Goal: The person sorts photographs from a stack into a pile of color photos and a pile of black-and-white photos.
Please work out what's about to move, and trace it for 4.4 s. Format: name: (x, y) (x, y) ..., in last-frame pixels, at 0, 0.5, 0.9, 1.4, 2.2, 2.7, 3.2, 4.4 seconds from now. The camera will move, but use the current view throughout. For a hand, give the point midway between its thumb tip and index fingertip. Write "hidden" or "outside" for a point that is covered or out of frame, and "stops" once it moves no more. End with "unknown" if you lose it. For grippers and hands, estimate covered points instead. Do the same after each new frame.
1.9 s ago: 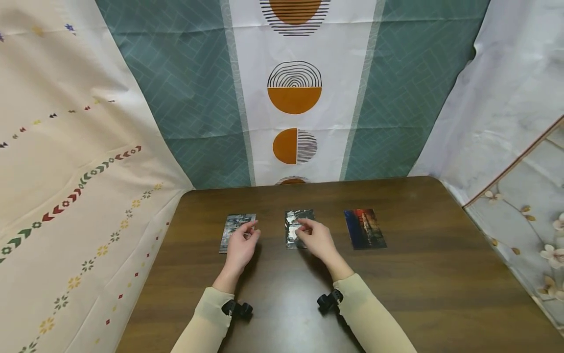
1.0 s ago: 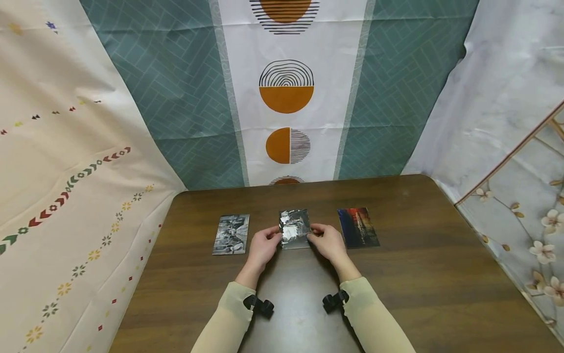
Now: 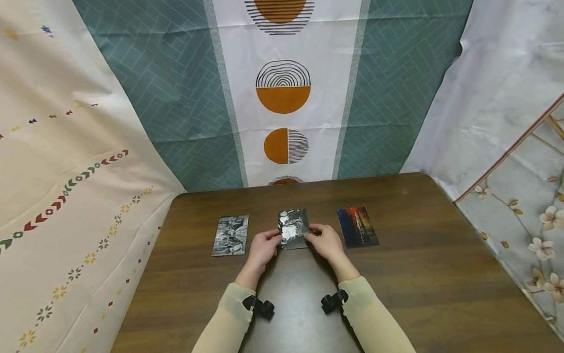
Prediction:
black-and-white photograph: (293, 228) (293, 226) (293, 225) (283, 225) (248, 232) (239, 233) (232, 233) (231, 235)
left hand: (278, 234) (278, 235) (279, 235) (266, 231) (231, 238) (221, 239) (215, 238) (214, 240)
right hand: (305, 231) (305, 231) (304, 230) (292, 231) (257, 238) (248, 241) (241, 241) (241, 243)

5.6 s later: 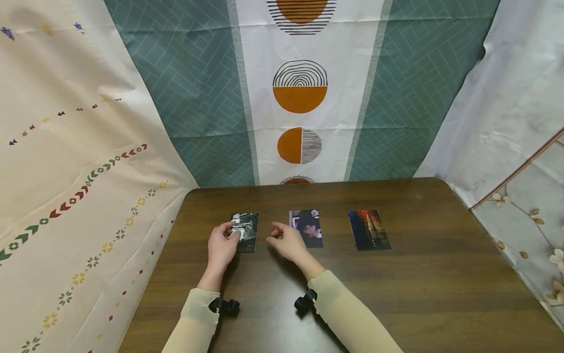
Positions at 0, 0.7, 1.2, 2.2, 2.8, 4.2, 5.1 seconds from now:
purple color portrait photograph: (306, 228) (306, 228) (305, 229) (303, 227) (303, 228) (305, 226) (353, 227)
left hand: (233, 228) (281, 227) (287, 231) (287, 233) (287, 232) (290, 227) (338, 230)
right hand: (266, 232) (310, 224) (318, 228) (314, 230) (313, 230) (317, 227) (365, 229)

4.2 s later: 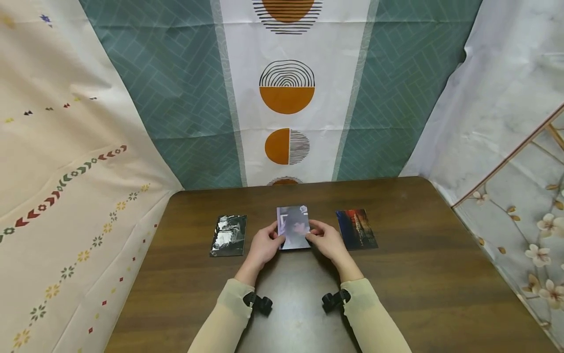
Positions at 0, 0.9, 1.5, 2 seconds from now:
purple color portrait photograph: (293, 227) (341, 227) (356, 227) (356, 228)
left hand: (279, 229) (327, 230) (342, 233) (344, 236)
right hand: (306, 229) (353, 229) (367, 228) (368, 228)

